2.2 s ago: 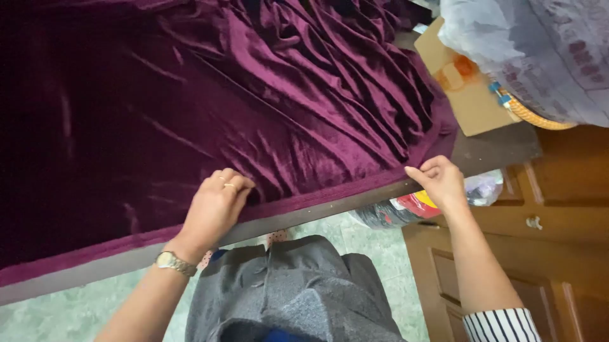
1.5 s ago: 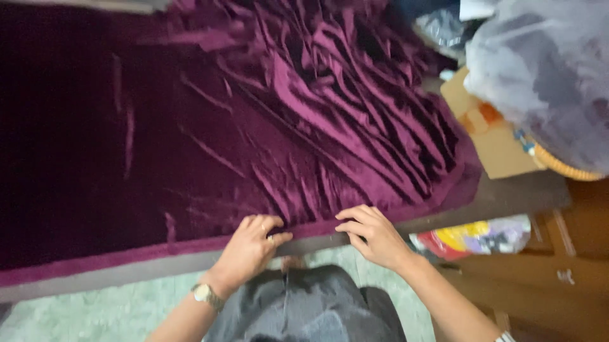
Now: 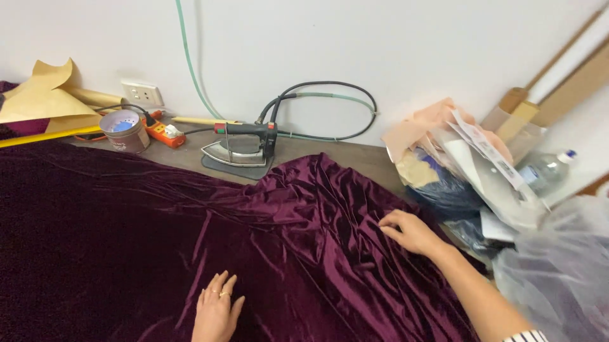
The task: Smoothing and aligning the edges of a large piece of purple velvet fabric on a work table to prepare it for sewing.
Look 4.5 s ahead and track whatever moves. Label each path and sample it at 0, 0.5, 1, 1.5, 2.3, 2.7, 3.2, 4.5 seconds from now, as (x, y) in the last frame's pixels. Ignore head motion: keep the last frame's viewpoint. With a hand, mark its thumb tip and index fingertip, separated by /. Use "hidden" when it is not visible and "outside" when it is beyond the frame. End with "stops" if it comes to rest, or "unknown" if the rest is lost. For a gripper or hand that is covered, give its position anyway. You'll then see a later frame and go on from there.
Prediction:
purple velvet fabric: (190, 256) (183, 241) (179, 237) (190, 226) (196, 220) (190, 229) (191, 229) (260, 218)
left hand: (242, 299)/(234, 277) (260, 234)/(243, 221) (266, 232)/(241, 217) (267, 232)/(242, 217) (268, 227)/(244, 219) (268, 227)/(243, 219) (268, 228)/(243, 220) (267, 231)/(253, 219)
right hand: (382, 229)/(379, 227) (324, 166)/(323, 156) (312, 176)/(313, 160) (339, 161)/(339, 162) (326, 180)/(324, 177) (325, 187)/(327, 184) (336, 177)/(336, 172) (374, 209)/(372, 200)

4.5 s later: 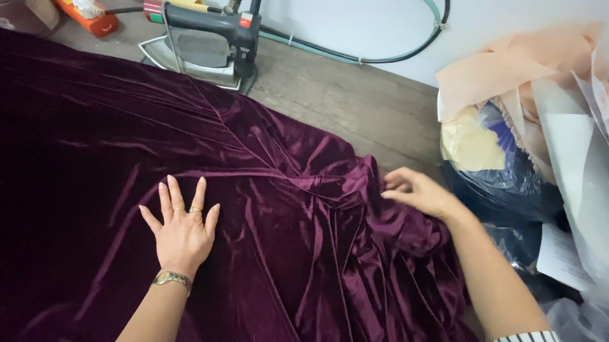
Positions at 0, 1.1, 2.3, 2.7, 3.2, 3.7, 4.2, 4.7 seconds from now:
purple velvet fabric: (209, 185) (218, 204) (222, 205) (223, 207) (196, 185) (222, 214) (127, 242) (100, 260)
left hand: (217, 206)/(202, 181) (218, 208)/(202, 180) (220, 205)/(204, 179) (219, 208)/(203, 181) (219, 205)/(203, 180) (218, 206)/(203, 180) outside/(262, 330) outside
right hand: (385, 195)/(386, 177) (425, 204)/(433, 202) (427, 222)/(422, 206) (451, 215)/(449, 190) (297, 180)/(287, 174) (351, 193)/(345, 180) (355, 338)/(352, 310) outside/(386, 331)

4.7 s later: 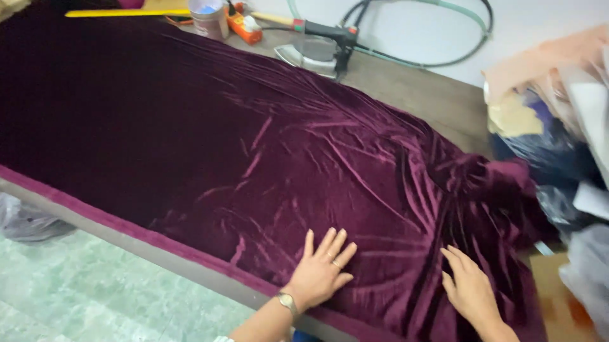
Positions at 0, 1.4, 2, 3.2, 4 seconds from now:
purple velvet fabric: (252, 161) (326, 214) (333, 216) (341, 200) (322, 186)
left hand: (351, 278)/(355, 247) (368, 336)/(363, 329) (363, 333)/(360, 327) outside/(382, 330) (387, 329)/(380, 324)
right hand: (444, 274)/(443, 250) outside outside outside (510, 197)/(512, 201)

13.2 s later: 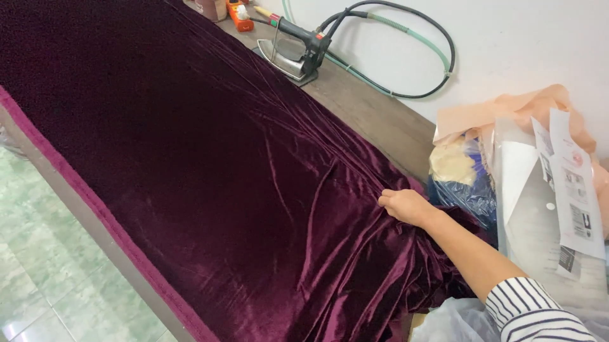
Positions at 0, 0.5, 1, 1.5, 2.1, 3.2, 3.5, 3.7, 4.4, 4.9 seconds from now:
purple velvet fabric: (224, 166) (221, 167) (228, 171) (226, 177) (223, 179) (234, 160) (263, 154) (274, 149) (278, 154) (273, 154)
right hand: (388, 207)/(384, 207) (395, 214)/(394, 210) (400, 242)/(390, 229) (411, 251)/(415, 246) (411, 248)/(399, 238) (411, 197)/(413, 189) (408, 205)/(409, 174) (411, 195)/(410, 190) (447, 188)/(449, 188) (398, 182)/(395, 177)

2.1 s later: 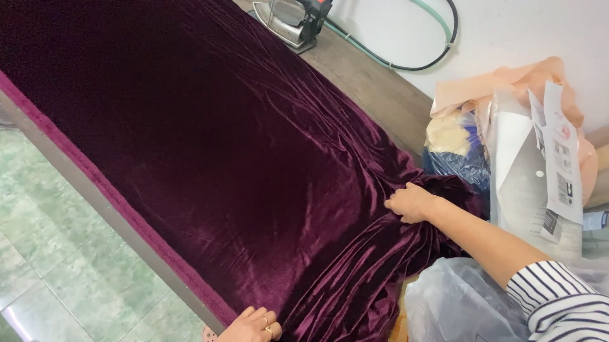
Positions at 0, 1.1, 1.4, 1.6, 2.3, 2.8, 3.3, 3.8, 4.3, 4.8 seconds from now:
purple velvet fabric: (219, 147) (231, 126) (261, 121) (272, 117) (275, 123) (270, 123) (269, 127) (270, 130) (261, 132) (247, 163)
left hand: (277, 335)/(272, 338) (332, 212)/(330, 190) (370, 168)/(359, 144) (372, 166)/(359, 143) (372, 167)/(360, 145) (372, 166)/(360, 143) (372, 167)/(359, 143) (371, 166)/(358, 144) (274, 191)/(264, 163) (239, 215)/(229, 189)
right hand: (403, 217)/(392, 208) (406, 168)/(409, 160) (404, 175)/(406, 145) (406, 167)/(405, 162) (441, 159)/(443, 160) (393, 154)/(391, 149) (398, 157)/(399, 156) (384, 162)/(396, 158) (396, 168)/(407, 153) (349, 155)/(359, 144)

